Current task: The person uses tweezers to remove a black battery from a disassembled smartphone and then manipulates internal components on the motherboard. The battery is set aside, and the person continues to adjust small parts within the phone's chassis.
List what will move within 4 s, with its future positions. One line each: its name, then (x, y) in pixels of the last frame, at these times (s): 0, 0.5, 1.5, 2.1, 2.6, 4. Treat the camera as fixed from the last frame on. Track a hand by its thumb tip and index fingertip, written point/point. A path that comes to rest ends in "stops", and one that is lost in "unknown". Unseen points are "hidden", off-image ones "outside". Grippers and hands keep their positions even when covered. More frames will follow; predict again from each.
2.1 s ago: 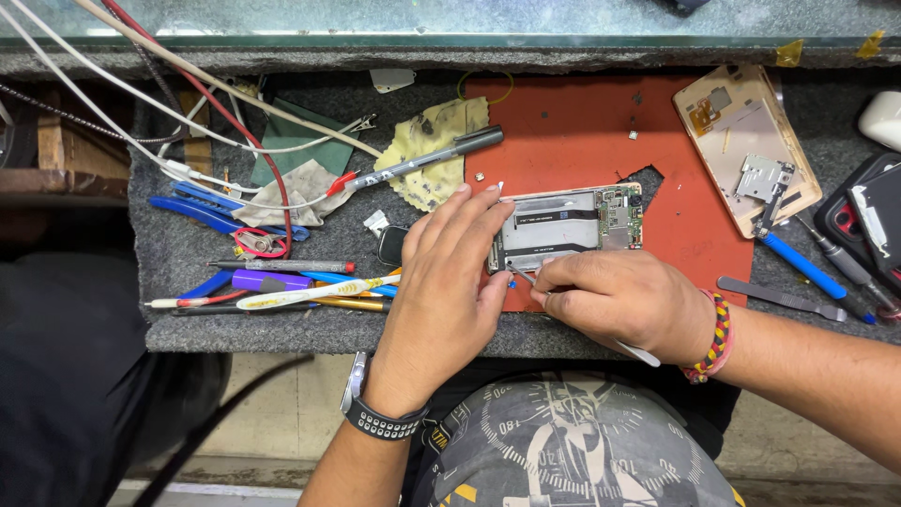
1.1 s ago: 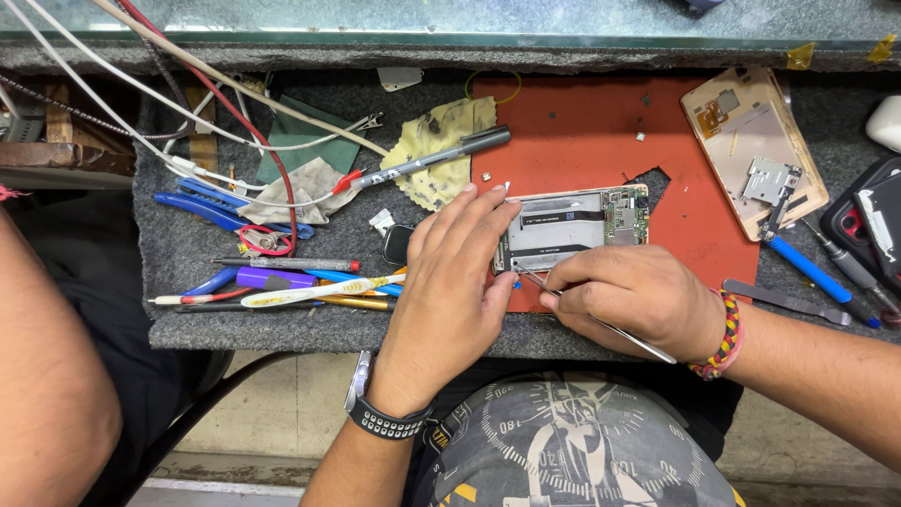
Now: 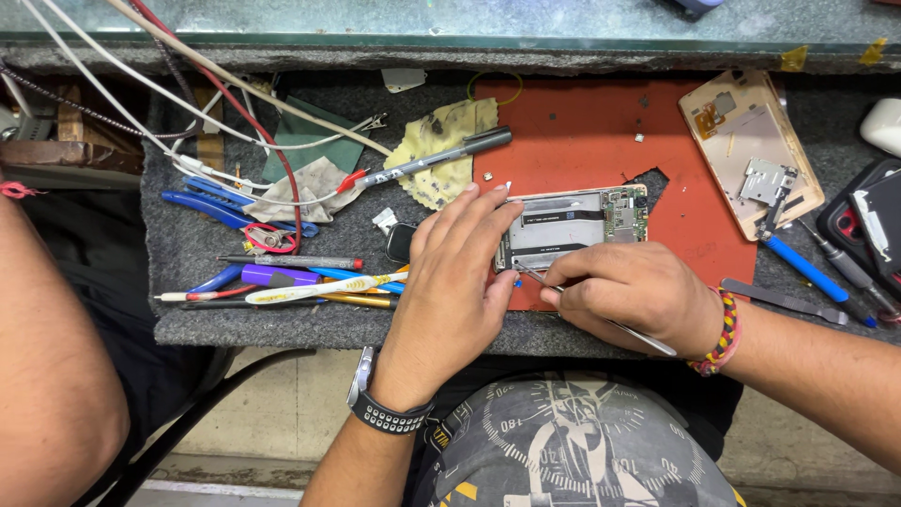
silver metal tweezers: (597, 310) (603, 299) (612, 301) (674, 246) (668, 248) (677, 244)
left hand: (511, 278)/(516, 204) (511, 276)/(517, 203) (517, 277)/(521, 227) (525, 277)/(521, 237) (526, 275)/(525, 237) (542, 246)/(544, 210)
right hand: (551, 306)/(565, 302) (558, 300)/(562, 289) (562, 293)/(582, 292) (614, 232)/(637, 236) (610, 233)/(631, 234) (617, 229)/(640, 230)

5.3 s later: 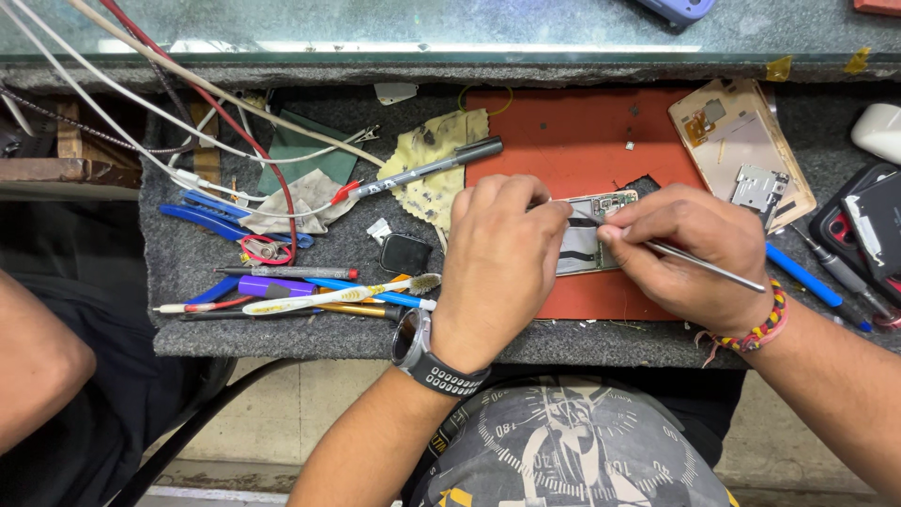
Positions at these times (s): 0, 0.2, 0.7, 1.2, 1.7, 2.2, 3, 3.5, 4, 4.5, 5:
silver metal tweezers: (667, 252) (658, 251) (651, 254) (697, 228) (709, 227) (741, 226) (637, 278) (657, 268) (750, 253) (722, 367) (650, 348)
left hand: (560, 228)/(565, 217) (558, 226)/(561, 210) (556, 227)/(558, 212) (556, 226)/(568, 216) (581, 218)/(570, 217) (573, 212)/(569, 208) (478, 282)/(471, 273) (502, 304)/(504, 280) (512, 299)/(506, 288) (523, 306)/(525, 283) (522, 306)/(525, 285)
right hand: (602, 237)/(628, 238) (600, 241)/(624, 240) (601, 247)/(606, 241) (620, 212)/(651, 216) (629, 210)/(659, 213) (662, 202)/(695, 212) (582, 279)/(601, 277) (597, 255)/(624, 258) (686, 232)/(717, 236) (674, 330)/(648, 297) (609, 337)/(587, 279)

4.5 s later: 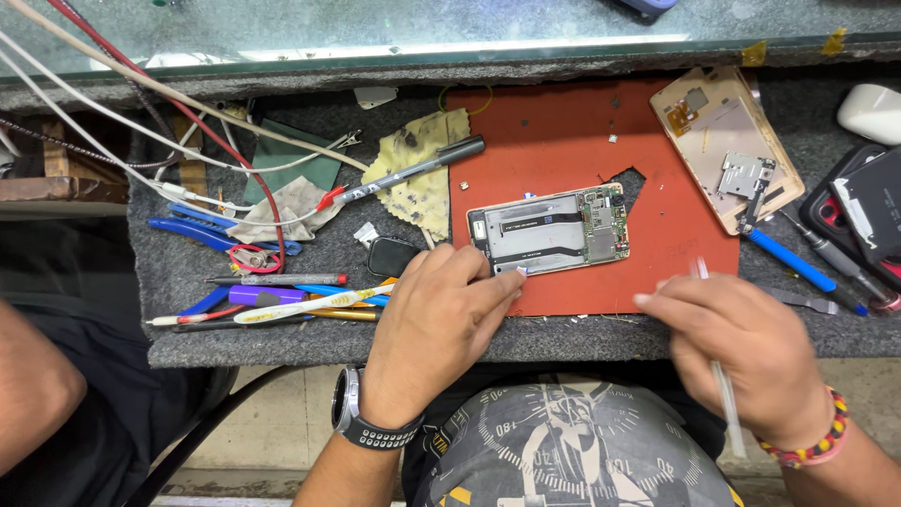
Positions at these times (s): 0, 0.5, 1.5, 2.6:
silver metal tweezers: (719, 359) (647, 342) (828, 304) (833, 321)
left hand: (517, 302)/(518, 280) (516, 303)/(518, 281) (487, 280)/(482, 265) (531, 335)/(509, 310)
right hand: (670, 323)/(643, 290) (606, 331)/(583, 273) (810, 288)/(827, 279) (801, 291)/(813, 281)

